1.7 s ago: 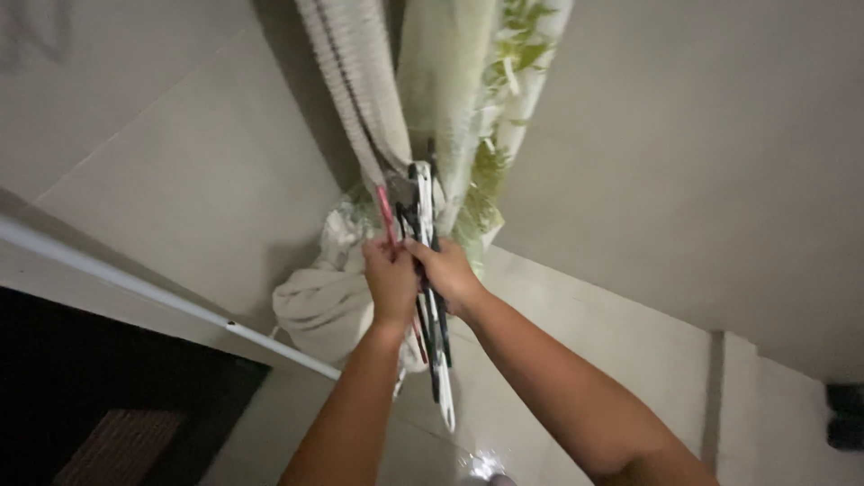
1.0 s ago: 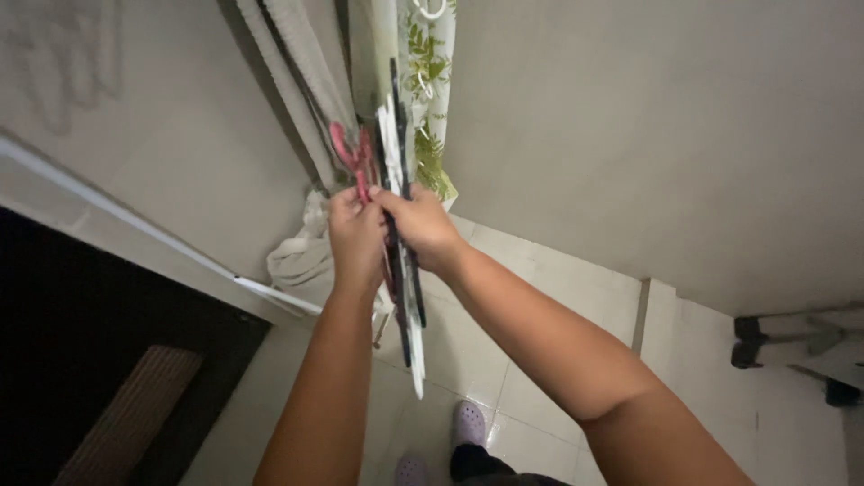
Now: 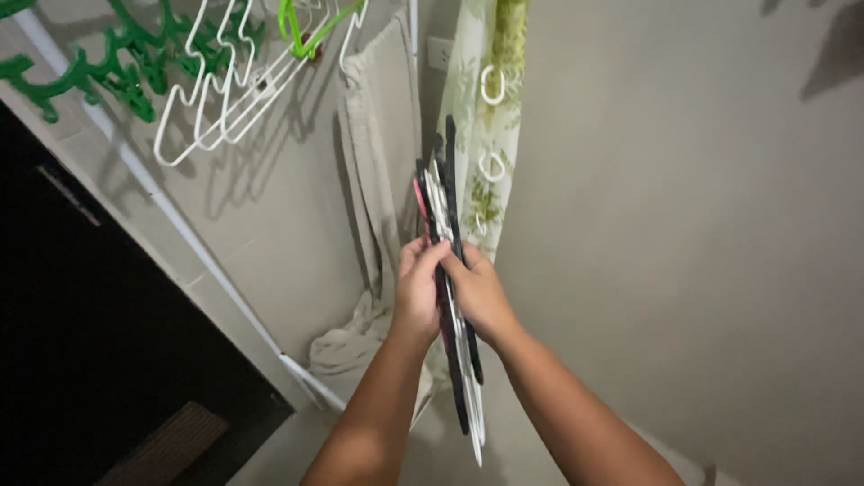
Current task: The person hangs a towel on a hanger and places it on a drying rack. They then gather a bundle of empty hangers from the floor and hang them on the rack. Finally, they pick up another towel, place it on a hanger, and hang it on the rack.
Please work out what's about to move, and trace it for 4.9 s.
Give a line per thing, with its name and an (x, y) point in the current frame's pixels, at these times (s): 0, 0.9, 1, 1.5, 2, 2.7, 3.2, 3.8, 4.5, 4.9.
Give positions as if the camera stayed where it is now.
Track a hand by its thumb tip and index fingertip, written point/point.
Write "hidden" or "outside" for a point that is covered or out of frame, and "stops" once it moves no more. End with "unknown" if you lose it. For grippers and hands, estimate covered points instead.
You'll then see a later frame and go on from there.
bunch of white hangers: (456, 311) (450, 250) (445, 254) (413, 266) (379, 272) (384, 268) (391, 233) (392, 237) (391, 250) (392, 270)
wide black plastic hanger: (462, 257) (449, 207) (447, 214) (439, 220) (428, 159) (381, 201) (363, 235) (345, 239) (368, 249) (360, 250)
pink plastic hanger: (432, 257) (417, 215) (411, 215) (384, 244) (357, 255) (370, 257) (370, 244) (367, 249) (367, 248) (375, 260)
black plastic hanger: (445, 304) (439, 249) (433, 250) (406, 274) (379, 292) (389, 294) (395, 287) (387, 293) (386, 292) (386, 282)
left hand: (437, 244)/(434, 235) (441, 204)/(423, 194) (433, 205)/(415, 196) (406, 236)/(378, 218) (370, 248)/(352, 235) (332, 225)/(367, 226) (346, 229)/(369, 223) (361, 224)/(359, 219) (365, 238)/(361, 234) (363, 236)/(369, 250)
right hand: (445, 252)/(433, 250) (440, 220)/(429, 222) (434, 223)/(421, 223) (427, 222)/(419, 218) (432, 174)/(415, 154) (380, 212)/(360, 206) (366, 235)/(372, 215) (378, 223)/(366, 233) (371, 231)/(358, 239) (368, 232)/(358, 238)

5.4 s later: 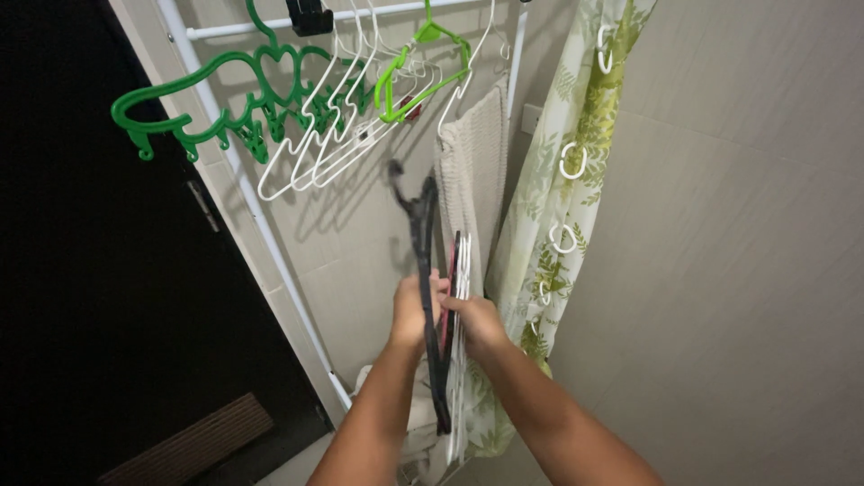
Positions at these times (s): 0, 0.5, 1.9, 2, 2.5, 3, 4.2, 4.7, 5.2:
bunch of white hangers: (459, 331) (456, 339) (463, 323) (464, 327) (475, 333) (449, 321) (405, 249) (390, 213) (376, 174)
wide black plastic hanger: (429, 297) (429, 306) (433, 320) (440, 319) (444, 320) (424, 291) (358, 215) (331, 192) (329, 149)
pink plastic hanger: (447, 311) (449, 306) (445, 322) (448, 313) (450, 317) (432, 277) (365, 201) (338, 179) (338, 142)
black plastic hanger: (450, 324) (447, 333) (451, 322) (453, 320) (456, 326) (435, 282) (374, 207) (348, 186) (346, 142)
left hand: (433, 279)/(440, 276) (434, 282)/(439, 289) (431, 291)/(430, 295) (424, 288)/(424, 287) (460, 316)/(454, 286) (442, 300)/(428, 270) (377, 226)/(365, 192) (349, 200)/(346, 171) (351, 160)/(346, 126)
right hand: (443, 296)/(438, 297) (443, 300)/(442, 298) (447, 279)/(450, 280) (450, 279)/(452, 280) (456, 286)/(453, 284) (444, 270)/(438, 271) (388, 204)/(388, 204) (376, 166)/(383, 161) (371, 124)/(368, 118)

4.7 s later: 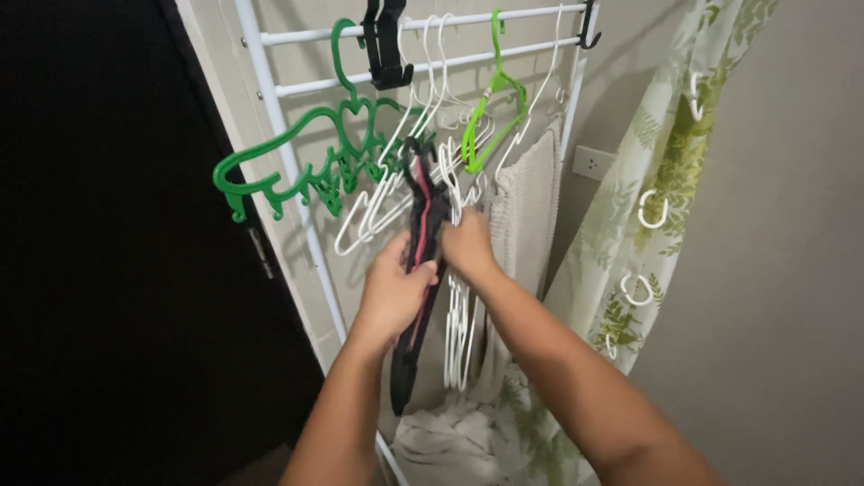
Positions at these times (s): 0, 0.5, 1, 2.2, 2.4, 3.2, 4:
bunch of white hangers: (459, 270) (448, 231) (454, 208) (454, 158) (450, 154) (452, 142) (446, 167)
wide black plastic hanger: (413, 257) (409, 211) (425, 174) (411, 164) (414, 158) (415, 133) (414, 139)
pink plastic hanger: (421, 243) (419, 204) (434, 167) (423, 156) (425, 148) (426, 123) (424, 132)
black plastic hanger: (431, 250) (427, 204) (443, 167) (434, 149) (436, 144) (437, 122) (434, 131)
left hand: (433, 266)/(428, 234) (433, 223)/(426, 187) (447, 181)/(444, 151) (433, 167)/(431, 139) (443, 156)/(436, 131) (447, 135)/(441, 106) (438, 141)/(436, 112)
right hand: (446, 223)/(452, 216) (445, 181)/(440, 175) (451, 152)/(445, 141) (458, 74)/(453, 74) (454, 76)/(448, 82) (466, 53)/(455, 63) (465, 82)/(457, 97)

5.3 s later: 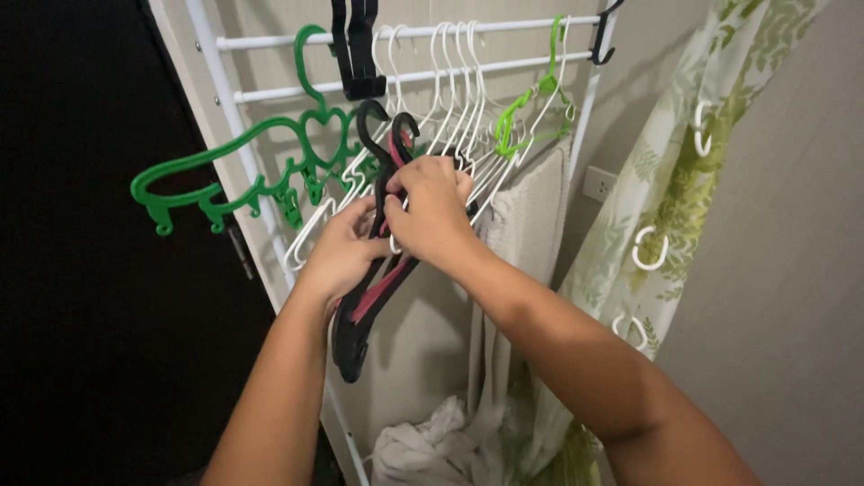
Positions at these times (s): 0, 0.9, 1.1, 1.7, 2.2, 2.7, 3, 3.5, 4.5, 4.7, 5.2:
wide black plastic hanger: (378, 236) (323, 288) (302, 299) (284, 376) (343, 392) (387, 340) (380, 296) (376, 265) (499, 150) (508, 137) (513, 135)
pink plastic hanger: (387, 236) (332, 288) (315, 295) (299, 377) (360, 396) (408, 345) (395, 298) (392, 274) (512, 136) (521, 120) (527, 121)
black plastic hanger: (401, 243) (350, 291) (332, 302) (321, 380) (382, 399) (426, 351) (411, 305) (407, 281) (521, 152) (530, 131) (535, 129)
left hand: (398, 247)/(394, 200) (344, 314)/(336, 249) (326, 330)/(329, 262) (296, 412)/(316, 335) (346, 433)/(378, 350) (400, 375)/(411, 287) (382, 332)/(377, 247) (385, 308)/(380, 218) (517, 153)/(511, 106) (531, 139)/(519, 94) (537, 132)/(532, 93)
right hand: (390, 203)/(393, 189) (353, 234)/(375, 179) (340, 239)/(360, 186) (331, 307)/(353, 261) (394, 312)/(424, 271) (427, 282)/(461, 219) (398, 238)/(431, 162) (390, 208)/(424, 137) (548, 81)/(544, 52) (547, 62)/(554, 36) (545, 65)/(545, 45)

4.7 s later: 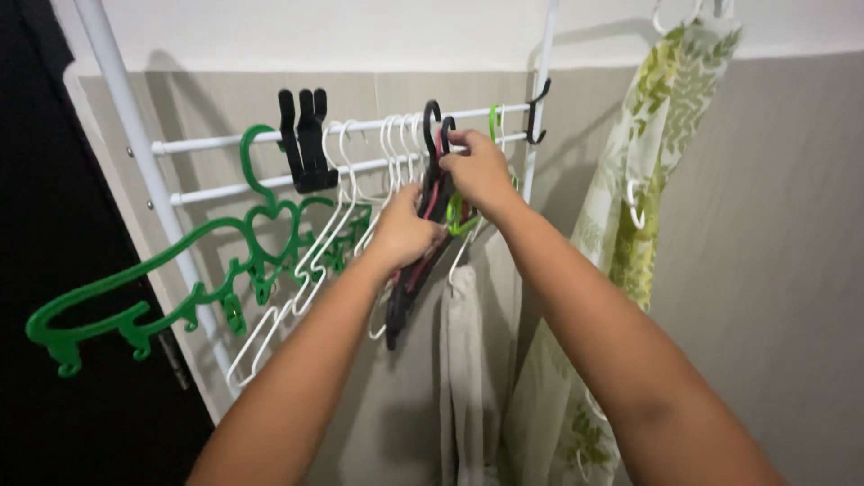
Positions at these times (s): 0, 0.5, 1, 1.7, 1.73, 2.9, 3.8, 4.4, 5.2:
wide black plastic hanger: (420, 229) (430, 219) (432, 210) (429, 207) (429, 206) (432, 217) (431, 225) (437, 222) (437, 218)
pink plastic hanger: (431, 213) (441, 204) (445, 198) (447, 191) (447, 191) (449, 191) (448, 190) (461, 224) (460, 203)
black plastic hanger: (440, 223) (450, 214) (452, 210) (455, 199) (454, 198) (459, 201) (458, 214) stops
left hand: (439, 233)/(425, 191) (447, 223)/(439, 186) (450, 214)/(451, 180) (451, 206)/(452, 183) (450, 207)/(452, 186) (447, 190)/(422, 136) (455, 196)/(409, 125) (453, 191)/(421, 134) (454, 195)/(425, 139)
right hand: (447, 161)/(451, 138) (451, 160)/(449, 142) (453, 158)/(455, 127) (455, 154)/(455, 118) (454, 153)/(455, 118) (457, 147)/(464, 121) (457, 165)/(449, 118) (443, 173)/(446, 152) (451, 169)/(462, 157)

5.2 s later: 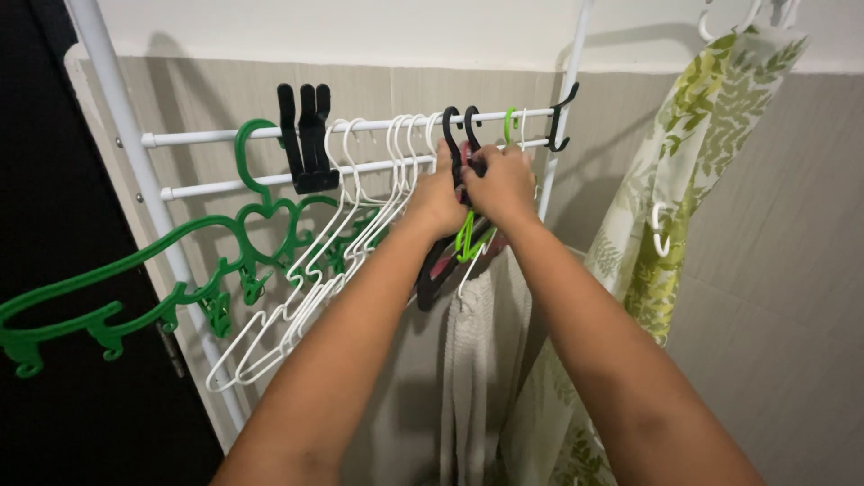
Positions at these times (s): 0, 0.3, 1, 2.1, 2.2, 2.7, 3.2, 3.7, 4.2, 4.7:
wide black plastic hanger: (440, 229) (441, 229) (426, 245) (447, 238) stops
pink plastic hanger: (467, 216) (464, 209) (446, 217) (469, 196) (471, 196) (492, 211) stops
left hand: (465, 201)/(437, 136) (464, 200)/(441, 138) (461, 185)/(454, 161) (448, 194)/(444, 190) (446, 199)/(445, 201) (459, 213)/(452, 189) (446, 231)/(441, 198) (458, 400)/(454, 344) (424, 475)/(412, 419) outside/(368, 456)
right hand: (463, 171)/(477, 158) (461, 178)/(472, 164) (455, 155)/(460, 138) (461, 134)/(468, 132) (464, 143)/(471, 141) (469, 203)/(472, 186) (488, 248)/(495, 215) (491, 373)/(493, 316) outside/(504, 437) outside/(466, 483)

